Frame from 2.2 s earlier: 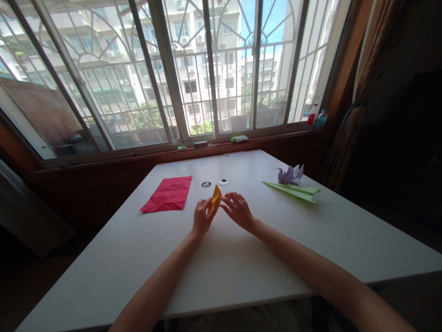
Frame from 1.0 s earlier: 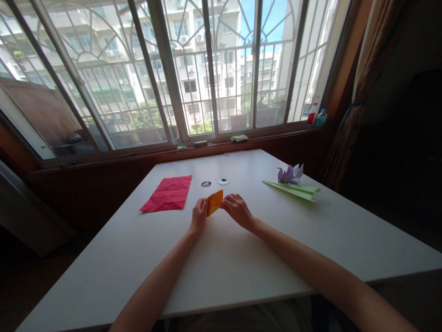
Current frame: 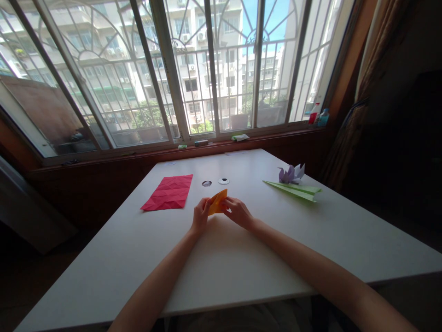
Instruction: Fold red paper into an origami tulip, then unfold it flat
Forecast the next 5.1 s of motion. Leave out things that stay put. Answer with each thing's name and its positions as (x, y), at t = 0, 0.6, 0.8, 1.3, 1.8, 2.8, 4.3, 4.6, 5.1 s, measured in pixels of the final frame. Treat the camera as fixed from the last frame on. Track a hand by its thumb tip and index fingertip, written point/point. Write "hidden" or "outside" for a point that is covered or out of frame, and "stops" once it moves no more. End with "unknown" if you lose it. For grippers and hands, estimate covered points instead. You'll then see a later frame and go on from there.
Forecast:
left hand: (210, 201)/(213, 203) (214, 204)/(214, 201) (217, 206)/(216, 203) (219, 210)/(222, 207) (216, 204)/(216, 199) (216, 206)/(216, 205) (217, 208)/(218, 207) (218, 208)/(219, 208) (215, 206)/(214, 199)
right hand: (223, 207)/(220, 206) (226, 201)/(224, 192) (223, 204)/(219, 201) (227, 199)/(226, 200) (224, 206)/(220, 204) stops

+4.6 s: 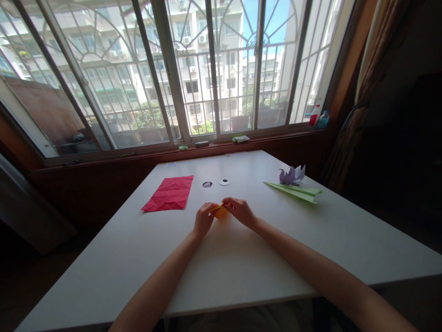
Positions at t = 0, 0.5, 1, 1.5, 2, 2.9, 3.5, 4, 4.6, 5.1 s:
yellow folded origami paper: (220, 211) (220, 208) (221, 207) (220, 204) (220, 204) (216, 206) (214, 199) (218, 201) (212, 195) (210, 201)
left hand: (219, 209)/(220, 209) (216, 207)/(215, 200) (216, 208)/(217, 203) (215, 207)/(218, 206) (215, 207)/(218, 205) (210, 201)/(204, 193) (215, 204)/(212, 202) (210, 201)/(209, 196) (220, 206)/(217, 202) (218, 206)/(218, 203)

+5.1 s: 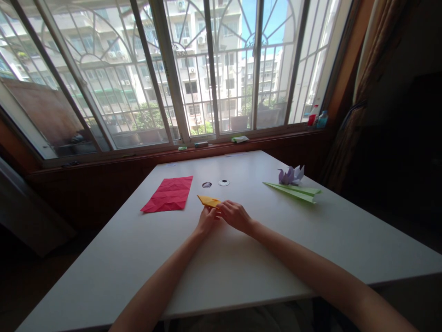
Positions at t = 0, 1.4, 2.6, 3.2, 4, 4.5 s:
yellow folded origami paper: (209, 201) (211, 206) (214, 205) (213, 201) (218, 206) (219, 205)
left hand: (217, 207)/(217, 204) (219, 211)/(224, 217) (214, 208)/(218, 210) (208, 207)/(199, 197) (214, 207)/(214, 211) (218, 211)/(217, 207)
right hand: (220, 212)/(217, 210) (220, 210)/(217, 208) (221, 208)/(219, 204) (225, 206)/(222, 206) (227, 203)/(228, 205) (226, 205)/(228, 205)

